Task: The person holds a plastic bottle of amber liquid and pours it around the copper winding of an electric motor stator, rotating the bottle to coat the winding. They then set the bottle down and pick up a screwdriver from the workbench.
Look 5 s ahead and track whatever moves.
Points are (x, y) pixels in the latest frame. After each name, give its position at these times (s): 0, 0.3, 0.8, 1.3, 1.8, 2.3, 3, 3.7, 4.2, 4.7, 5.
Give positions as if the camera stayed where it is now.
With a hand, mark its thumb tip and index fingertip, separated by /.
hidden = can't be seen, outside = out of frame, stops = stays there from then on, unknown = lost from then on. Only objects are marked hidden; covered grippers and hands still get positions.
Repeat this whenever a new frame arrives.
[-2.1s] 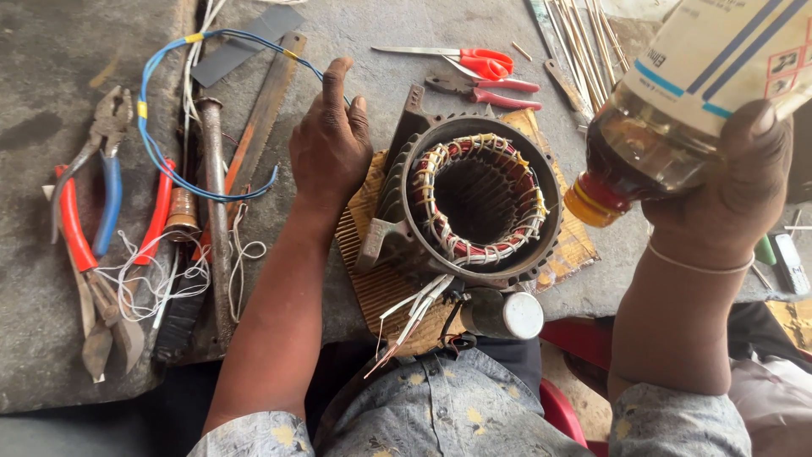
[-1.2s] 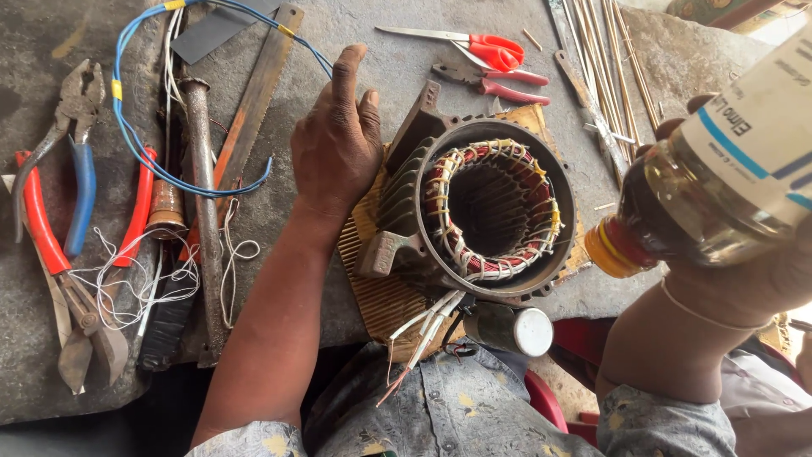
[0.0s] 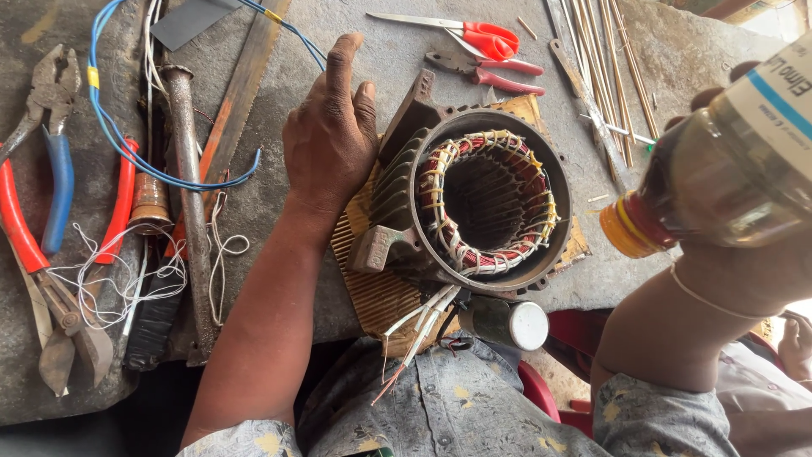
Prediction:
plastic bottle of amber liquid: (749, 152) (737, 171) (741, 161) (748, 154) (757, 151) (752, 144) (733, 176) (719, 171) (733, 162) (684, 181) (690, 186)
right hand: (789, 174)/(746, 100) (795, 178)/(723, 126) (768, 191)/(737, 117) (772, 167)/(747, 92) (778, 174)/(752, 115) (764, 156)/(762, 95) outside/(739, 147) outside/(750, 137) outside/(747, 129) (782, 262)/(719, 163) (783, 269)/(722, 168)

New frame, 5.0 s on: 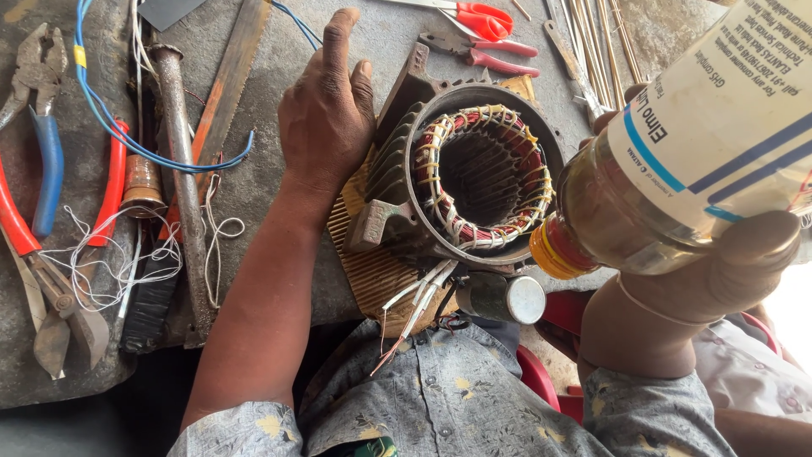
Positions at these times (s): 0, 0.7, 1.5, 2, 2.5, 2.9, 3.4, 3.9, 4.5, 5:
plastic bottle of amber liquid: (685, 155) (686, 155) (702, 157) (703, 155) (714, 142) (715, 140) hidden hidden hidden hidden
right hand: (778, 231)/(717, 136) (787, 237)/(685, 147) (800, 230)/(716, 140) (802, 229)/(719, 139) outside/(744, 112) outside/(748, 108) unknown

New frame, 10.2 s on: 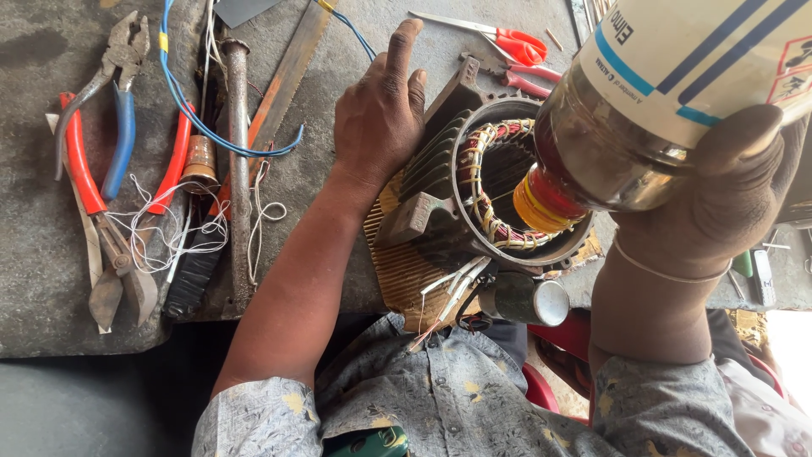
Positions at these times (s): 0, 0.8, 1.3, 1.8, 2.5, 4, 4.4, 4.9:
plastic bottle of amber liquid: hidden hidden (645, 8) outside (713, 45) (701, 104) (730, 83) (680, 84)
left hand: (422, 71)/(412, 22) (424, 74)/(415, 23) (422, 73)/(412, 24) (422, 76)/(414, 23) (422, 78)/(414, 29) (427, 82)/(418, 33) (424, 80)/(413, 36) (404, 81)/(391, 30)

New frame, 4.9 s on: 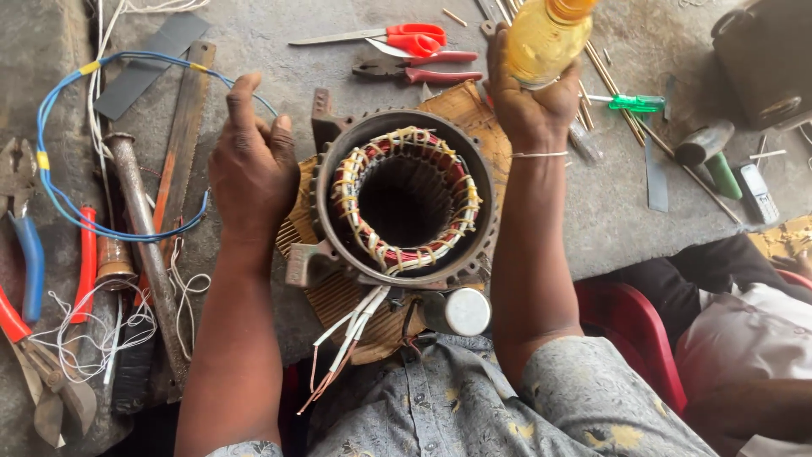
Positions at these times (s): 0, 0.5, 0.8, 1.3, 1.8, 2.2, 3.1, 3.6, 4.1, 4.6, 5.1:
green-handled screwdriver: (614, 102) (614, 102) (614, 102) (617, 95) (759, 91) (723, 86) (557, 66) (441, 103) (452, 106) (499, 107) (512, 107)
left hand: (284, 117)/(250, 73) (283, 121)/(249, 81) (296, 114)/(273, 81) (285, 104)/(304, 75) (297, 105)/(315, 88) (251, 55)/(273, 70) (468, 121)/(453, 122) (456, 128)/(455, 111) (453, 124)/(453, 103) (468, 118)/(469, 113) (487, 131)/(482, 128)
right hand: (576, 38)/(531, 15) (551, 77)/(515, 53) (692, 53)/(684, 46) (619, 109)/(624, 84) (775, 100)/(781, 73) (798, 148)/(800, 125) outside (589, 35)/(572, 40) (595, 23)/(583, 47) (636, 24)/(654, 33) (632, 19)/(670, 32)

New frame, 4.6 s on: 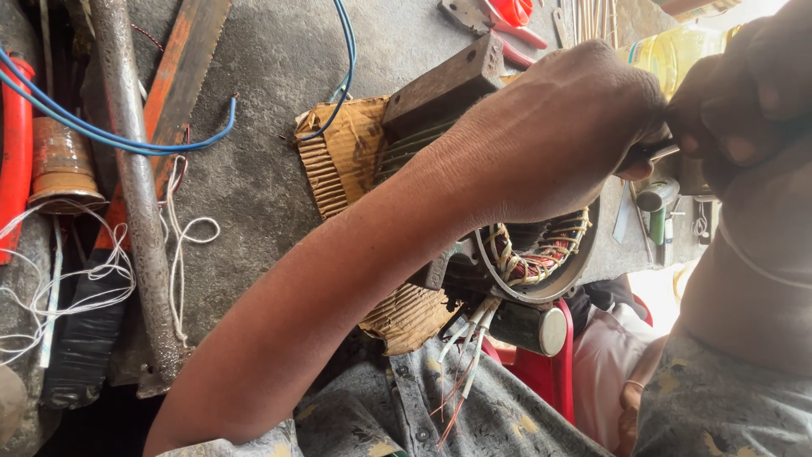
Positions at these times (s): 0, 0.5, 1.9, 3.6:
green-handled screwdriver: (672, 150) (692, 157) (694, 209) (631, 275)
left hand: (643, 150)/(644, 144) (643, 166)/(633, 160) (652, 197)/(644, 206) (471, 302)/(440, 216)
right hand: (758, 106)/(760, 119) (773, 105)/(785, 127) (779, 186)/(763, 205) (666, 282)/(654, 274)

